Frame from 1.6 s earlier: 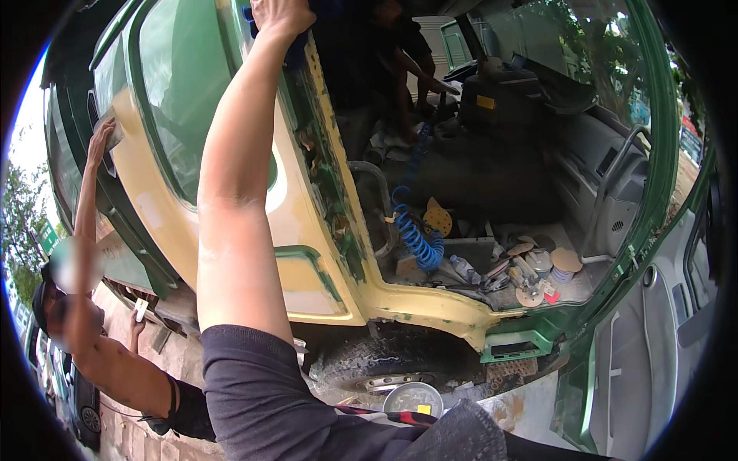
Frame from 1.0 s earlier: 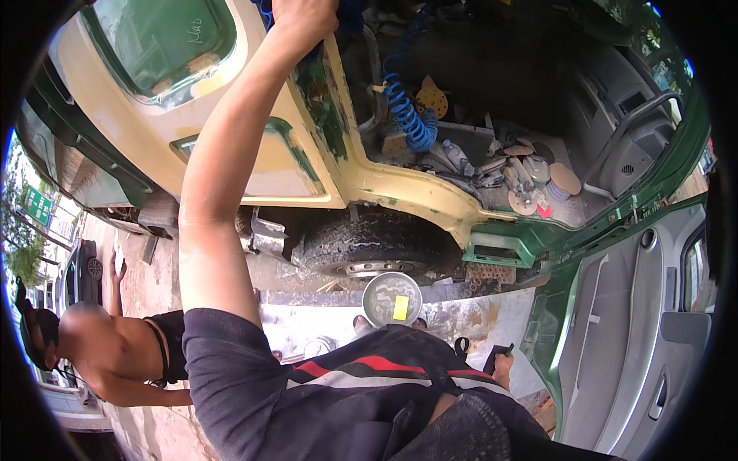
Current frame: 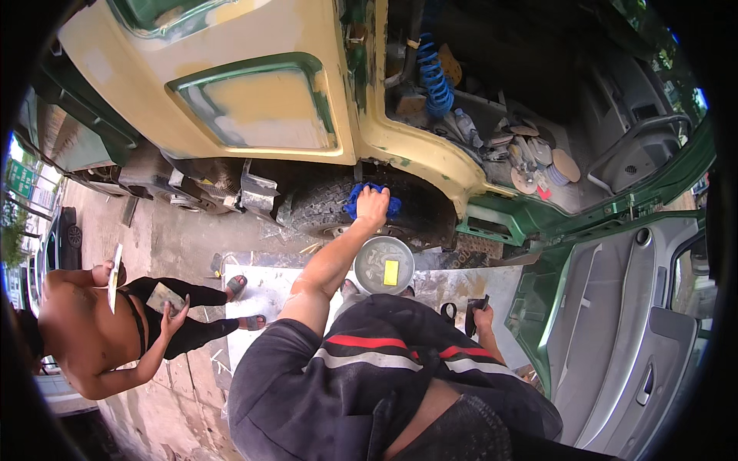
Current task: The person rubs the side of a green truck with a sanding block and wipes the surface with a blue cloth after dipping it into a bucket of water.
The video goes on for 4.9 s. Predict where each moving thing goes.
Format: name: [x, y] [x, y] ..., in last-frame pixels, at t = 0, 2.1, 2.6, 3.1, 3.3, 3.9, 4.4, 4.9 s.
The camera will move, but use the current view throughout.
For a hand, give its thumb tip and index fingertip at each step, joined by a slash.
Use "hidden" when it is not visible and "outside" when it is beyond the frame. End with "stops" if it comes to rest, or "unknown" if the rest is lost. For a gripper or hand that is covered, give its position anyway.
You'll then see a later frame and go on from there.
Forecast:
blue cloth: [372, 202] [382, 265] stops
black sanding block: [475, 313] [409, 249] [407, 251] [402, 245] [402, 245] [407, 242] [415, 253] [421, 251]
right hand: [472, 308]/[474, 303] [405, 252]/[405, 245] [407, 258]/[407, 251] [401, 252]/[401, 248] [403, 254]/[403, 247] [409, 242]/[405, 238] [411, 255]/[409, 246] [415, 246]/[413, 242]

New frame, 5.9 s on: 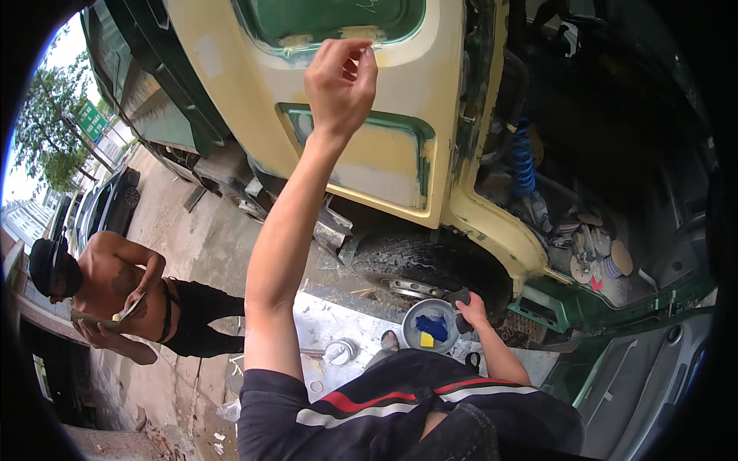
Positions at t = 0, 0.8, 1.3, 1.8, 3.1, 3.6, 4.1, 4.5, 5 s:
black sanding block: [461, 307] [491, 151] [500, 122] [522, 124] hidden hidden [537, 33] [527, 10] [506, 22]
right hand: [458, 301]/[465, 295] [483, 141]/[493, 150] [490, 106]/[504, 119] [514, 112]/[526, 117] unknown

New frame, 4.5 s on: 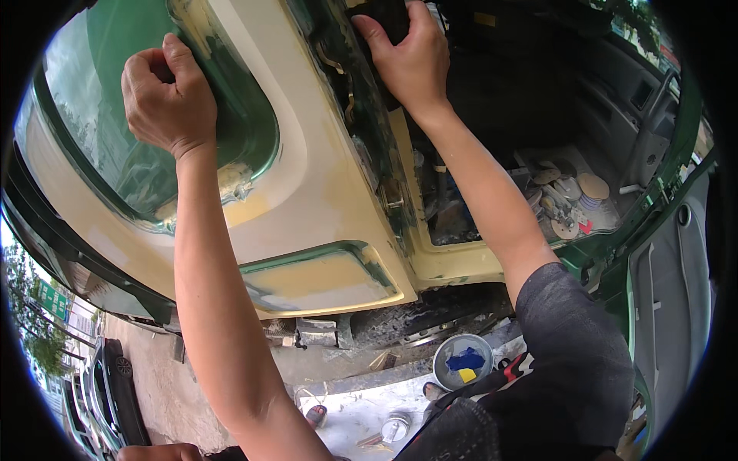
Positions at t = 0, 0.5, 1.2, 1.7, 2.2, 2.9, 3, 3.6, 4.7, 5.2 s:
black sanding block: [386, 21] [369, 52] [373, 62] [366, 54] [357, 10] outside outside hidden hidden hidden
left hand: [175, 37]/[167, 60] [156, 47]/[151, 76] [156, 49]/[153, 77] [155, 53]/[154, 79] [163, 52]/[161, 78] [170, 61]/[170, 85] [167, 63]/[167, 87] [181, 66]/[180, 82] [177, 73]/[173, 86] [182, 73]/[177, 84]
right hand: [355, 29]/[396, 15] [347, 55]/[383, 48] [349, 58]/[381, 48] [338, 42]/[378, 28] outside unknown

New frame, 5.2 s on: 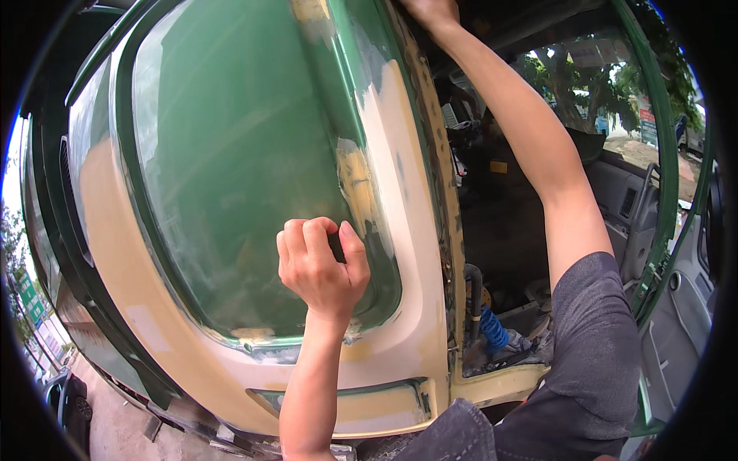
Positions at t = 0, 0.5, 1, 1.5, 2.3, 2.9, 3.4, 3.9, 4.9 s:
black sanding block: hidden hidden hidden [469, 178] outside outside outside [497, 414] [469, 292]
left hand: [342, 225]/[334, 233] [346, 221]/[339, 230] [344, 222]/[337, 230] [334, 217]/[329, 226] [353, 446]/[348, 441] unknown
right hand: outside outside outside [450, 179]/[473, 175] outside/[499, 460] outside outside/[494, 460] [491, 418]/[496, 410] [457, 283]/[474, 285]

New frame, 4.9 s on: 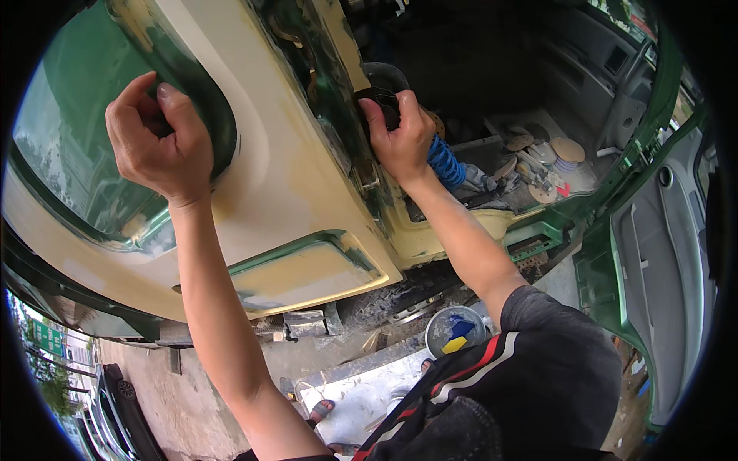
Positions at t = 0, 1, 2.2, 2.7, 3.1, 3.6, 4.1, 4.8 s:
black sanding block: [379, 108] [351, 23] hidden hidden hidden hidden hidden hidden
left hand: [162, 88]/[156, 76] [177, 91]/[165, 79] [185, 98]/[169, 82] [190, 102]/[173, 88] [195, 102]/[178, 89] [197, 103]/[174, 91] stops
right hand: [359, 97]/[385, 98] [322, 10]/[361, 5] unknown

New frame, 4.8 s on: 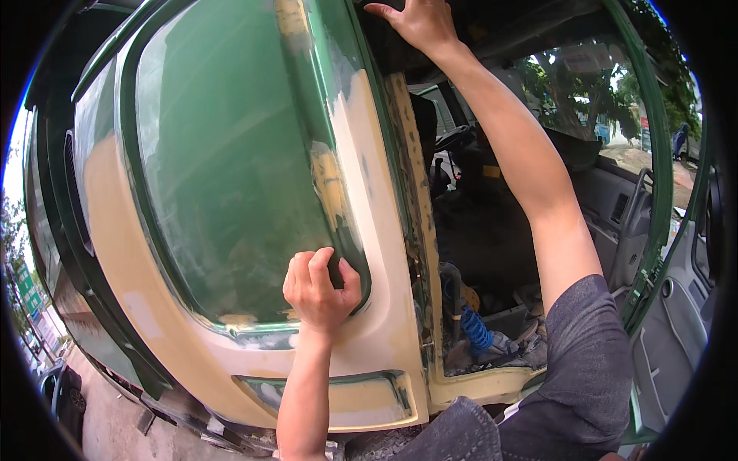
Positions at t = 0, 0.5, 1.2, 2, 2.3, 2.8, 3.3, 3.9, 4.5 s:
black sanding block: [389, 6] [387, 24] [372, 3] [385, 22] [384, 34] hidden hidden hidden hidden
right hand: [376, 2]/outside [371, 31]/[381, 10] [363, 9]/[374, 0] [368, 19]/[371, 4] [368, 28]/[374, 1] [365, 11]/outside [368, 19]/outside [366, 16]/outside [374, 37]/[380, 3]

